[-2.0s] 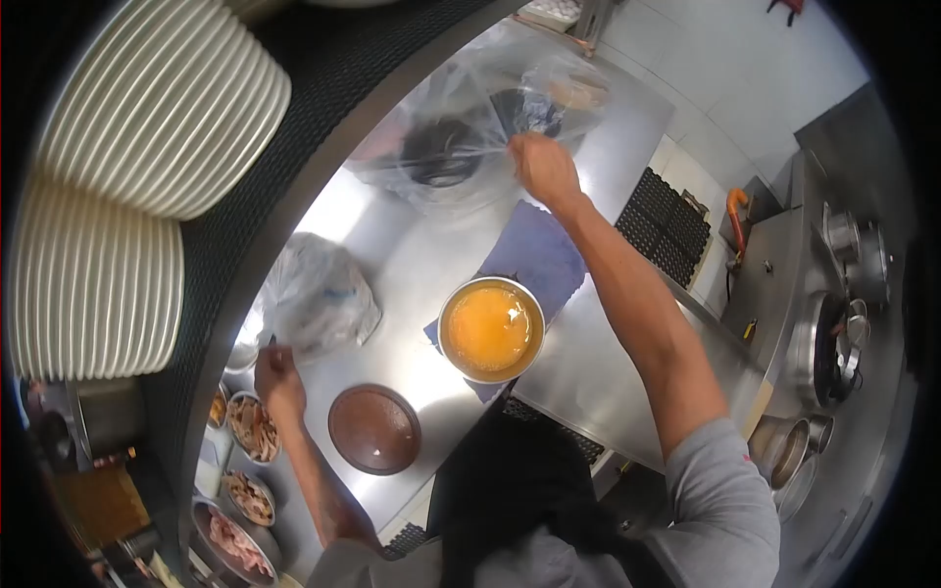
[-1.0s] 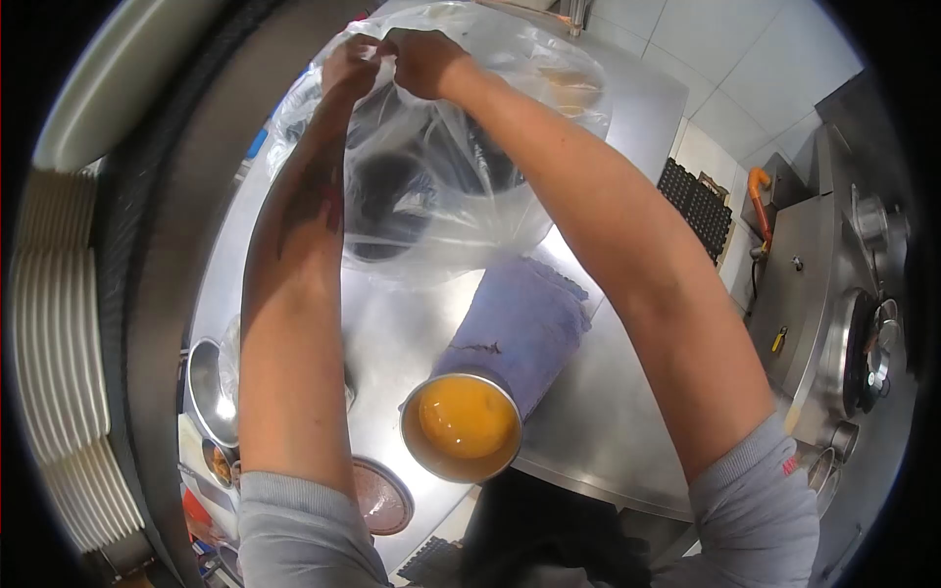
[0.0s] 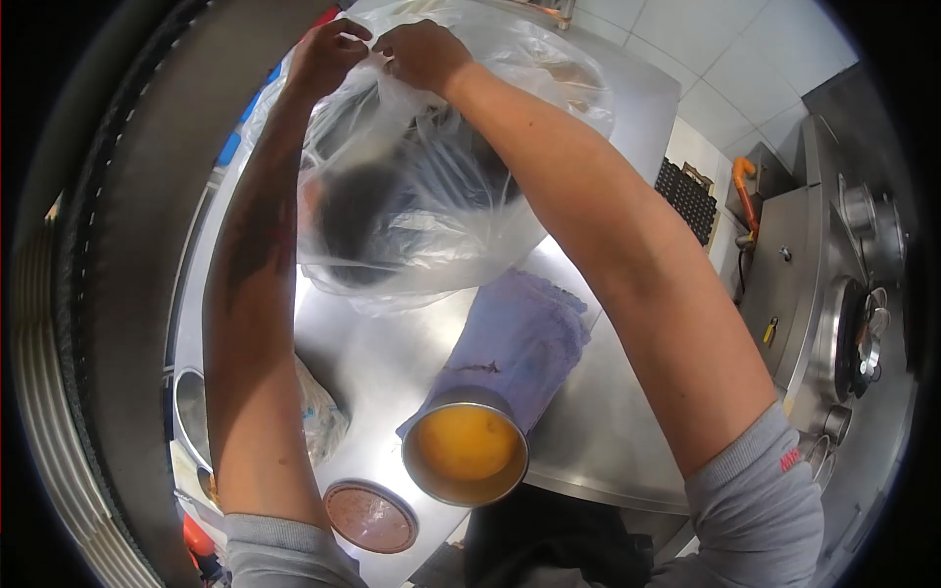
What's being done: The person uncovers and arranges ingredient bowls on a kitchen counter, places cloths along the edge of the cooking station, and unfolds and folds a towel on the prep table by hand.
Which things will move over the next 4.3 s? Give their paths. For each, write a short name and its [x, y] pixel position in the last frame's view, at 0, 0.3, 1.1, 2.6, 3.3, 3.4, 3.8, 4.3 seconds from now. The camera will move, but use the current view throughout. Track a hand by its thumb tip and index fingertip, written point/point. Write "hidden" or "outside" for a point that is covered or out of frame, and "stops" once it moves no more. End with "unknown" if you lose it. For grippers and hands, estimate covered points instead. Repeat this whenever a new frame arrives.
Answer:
large clear plastic bag: [441, 169] [442, 164] [446, 169] [450, 163] [451, 249] [395, 309] [410, 258] [424, 242]
left hand: [363, 50]/[363, 30] [364, 46]/[364, 28] [338, 30]/[332, 36] [399, 205]/[370, 128] [303, 335]/[268, 326] [274, 357]/[231, 346] [375, 366]/[375, 351] [331, 312]/[331, 316]
right hand: [388, 56]/[375, 49] [378, 51]/[377, 39] [411, 32]/[398, 33] [480, 94]/[452, 68] [563, 200]/[574, 175] [505, 251]/[508, 247] [447, 337]/[425, 317] [434, 259]/[445, 254]

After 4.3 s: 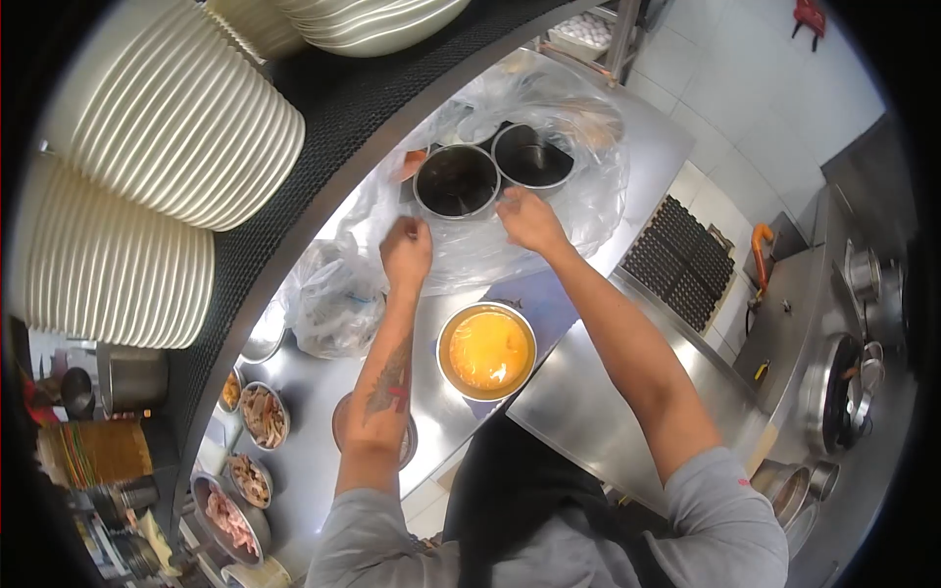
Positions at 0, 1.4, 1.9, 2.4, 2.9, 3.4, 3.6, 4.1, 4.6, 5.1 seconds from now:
large clear plastic bag: [493, 198] [518, 179] stops
steel pot of dark sauce with ladle: [532, 157] [735, 444] [754, 423] stops
steel pot of black sauce: [456, 182] [521, 151] [663, 380] [719, 480] [723, 474] stops
large steel tray: [625, 390] [625, 390] [625, 390] [625, 390] [625, 390] [635, 394] [644, 392] [647, 393] [649, 392] [642, 387]
left hand: [424, 221]/[418, 229] [491, 158]/[494, 166] [635, 397]/[632, 394] [709, 486]/[704, 489] [642, 482]/[627, 500] [543, 408]/[544, 407] [554, 401]/[554, 399] [551, 395]/[552, 392] [545, 392]/[547, 386] [584, 441]/[566, 434]
right hand: [499, 203]/[505, 207] [732, 474]/[725, 477] [745, 478]/[736, 475] [654, 584]/[650, 580] [675, 549]/[663, 545] [676, 519]/[672, 512] [678, 516]/[673, 508] [682, 512]/[674, 506] [680, 511]/[671, 504] [678, 523]/[658, 521]

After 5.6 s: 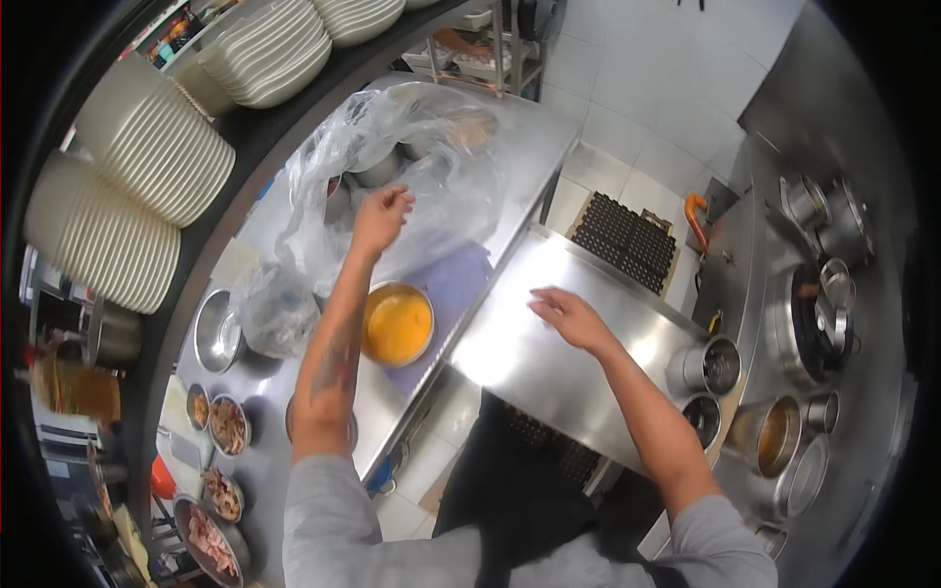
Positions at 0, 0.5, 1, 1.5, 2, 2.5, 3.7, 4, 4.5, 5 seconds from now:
large clear plastic bag: [404, 176] [426, 157] [423, 175] [432, 182] [429, 176] [429, 176] [417, 169] [433, 178] [424, 182] [417, 186]
steel pot of yellow powder: hidden [408, 88] [408, 88] [410, 93] [467, 157] [542, 257] [542, 245] stops
steel pot of white granules: hidden [433, 97] [433, 97] [441, 93] [448, 89] [602, 284] [591, 270] stops
steel pot of off-white granules: hidden [417, 135] [417, 135] [417, 135] [417, 135] [417, 135] [417, 135] [417, 135] [417, 138] [419, 113]
steel pot of white powder with spoon: hidden hidden [390, 109] [390, 109] [390, 109] [390, 109] [390, 109] [390, 109] [402, 141] [419, 186]
left hand: [404, 194]/[408, 185] [396, 90]/[392, 69] [389, 103]/[388, 97] [402, 84]/[397, 79] [387, 91]/[380, 90] [535, 278]/[530, 271] [405, 166]/[405, 161] [382, 100]/[382, 94] [385, 100]/[382, 103] [369, 99]/[369, 107]
right hand: [535, 304]/[532, 291] [498, 100]/[498, 95] [437, 95]/[436, 91] [461, 98]/[467, 99] [464, 87]/[460, 100] [619, 295]/[616, 309] [592, 267]/[622, 265] [480, 199]/[480, 182] [424, 126]/[425, 127] [433, 118]/[432, 118]

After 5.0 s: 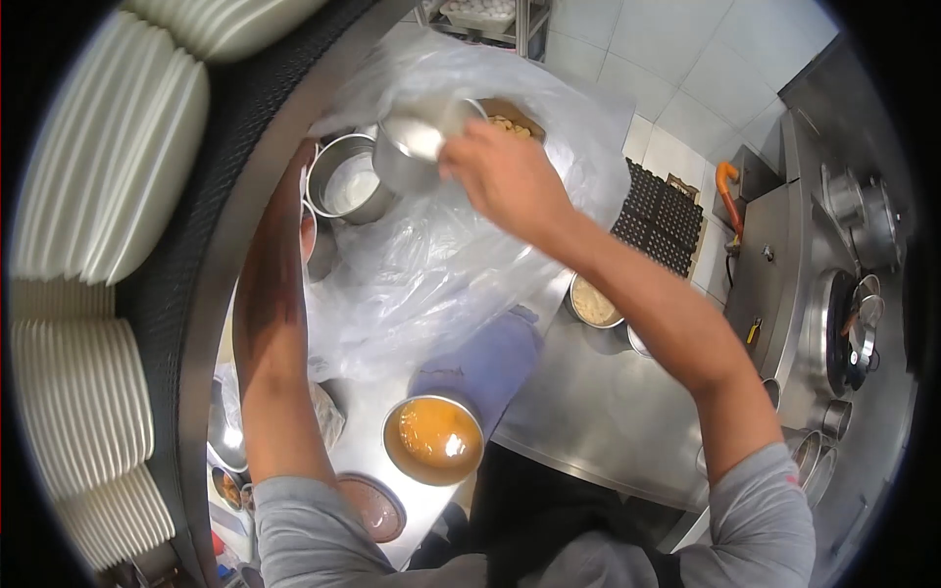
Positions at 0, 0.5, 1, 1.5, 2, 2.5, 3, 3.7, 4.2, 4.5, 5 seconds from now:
steel pot of off-white granules: [423, 144] [607, 408] [583, 382] [576, 366] [562, 380] [620, 409] [619, 378] stops
steel pot of white powder with spoon: [444, 279] [499, 393] [592, 414] [620, 385] [621, 381] [570, 353] stops
steel pot of garlic cloves: [510, 125] [510, 125] [510, 125] [510, 125] [510, 125] [510, 125] [510, 125] [510, 125] [480, 205] [551, 418] [744, 524]
left hand: [333, 106]/[336, 118] [455, 426]/[440, 451] [571, 435]/[562, 444] [563, 376]/[564, 382] [552, 399]/[556, 396] [597, 428]/[590, 429] [584, 470]/[585, 457] [442, 158]/[429, 145] [500, 281]/[463, 256] [557, 522]/[522, 519] [711, 570]/[719, 564]
right hand: [457, 166]/[453, 163] [618, 435]/[615, 433] [631, 441]/[628, 425] [641, 409]/[648, 393] [644, 408]/[646, 396] [634, 425]/[640, 403] [672, 402]/[673, 388] [591, 456]/[585, 444] [632, 500]/[627, 490] [657, 523]/[650, 512] [786, 555]/[788, 527]

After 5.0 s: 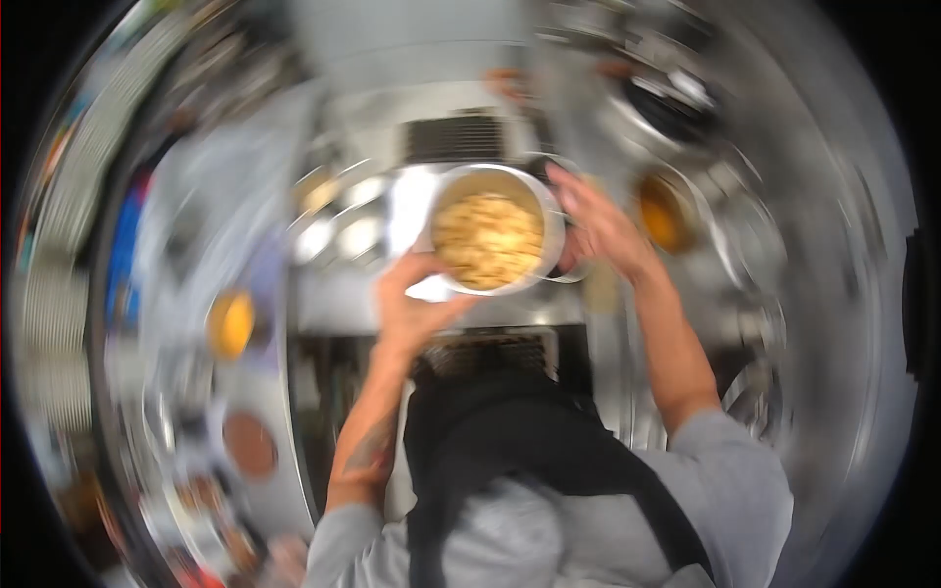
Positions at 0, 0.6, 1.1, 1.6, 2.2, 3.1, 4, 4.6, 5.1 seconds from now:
steel pot of garlic cloves: [490, 231] [634, 287] [627, 269] [639, 263] [630, 268] hidden [620, 263] stops
left hand: [470, 293]/[450, 271] [621, 318]/[618, 304] [619, 302]/[619, 289] [629, 294]/[624, 280] [619, 296]/[617, 285] [329, 402]/[328, 417] [221, 431]/[219, 432] [130, 290]/[129, 298] [156, 280]/[163, 281]
right hand: [569, 200]/[549, 186] [687, 245]/[682, 241] [686, 245]/[680, 242] [691, 248]/[686, 244] [688, 245]/[688, 241] [524, 185]/[538, 159] [198, 301]/[196, 297] [149, 172]/[148, 167] [179, 218]/[191, 218]

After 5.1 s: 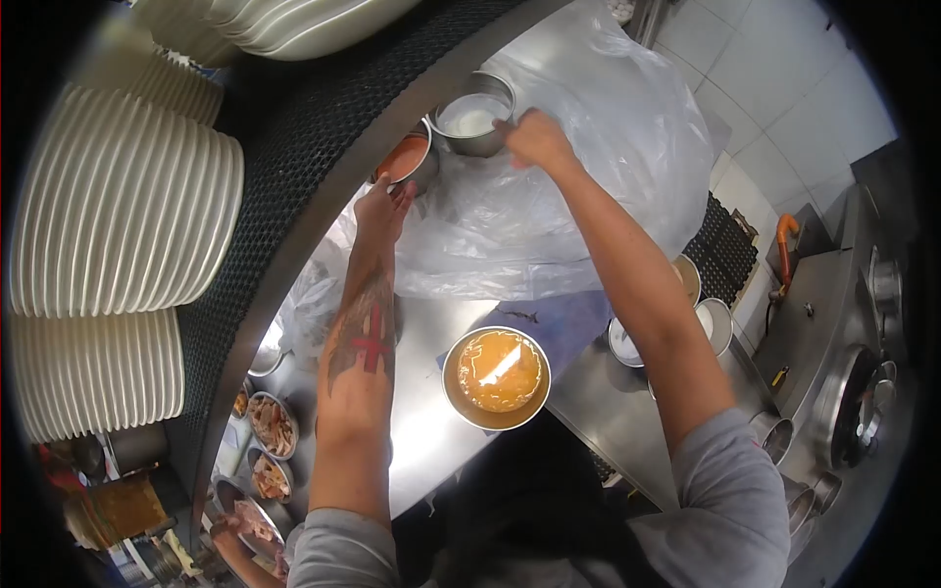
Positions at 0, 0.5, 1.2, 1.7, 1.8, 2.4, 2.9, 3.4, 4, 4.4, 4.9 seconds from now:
steel pot of red sauce: [404, 156] [414, 172] [608, 379] [688, 495] [686, 500] [637, 519] [637, 518] [674, 514] [698, 504] [710, 482] [720, 479]
steel pot of clear liquid: [473, 115] [483, 116] [721, 306] [750, 426] [742, 425] [744, 401] [749, 395] [755, 417] [756, 417] [763, 430] [764, 430]
left hand: [385, 174]/[391, 178] [383, 186]/[386, 181] [529, 362]/[523, 367] [651, 483]/[650, 481] [651, 490]/[651, 481] [614, 505]/[601, 508] [617, 503]/[604, 503] [644, 494]/[636, 499] [668, 486]/[663, 490] [686, 465]/[680, 470] [700, 465]/[694, 466]
right hand: [497, 131]/[515, 148] [515, 118]/[518, 126] [765, 369]/[760, 369] [753, 461]/[754, 461] [739, 460]/[747, 461] [747, 427]/[742, 419] [751, 417]/[741, 413] [739, 451]/[724, 441] [744, 442]/[739, 433] [761, 462]/[749, 452] [733, 533]/[732, 521]

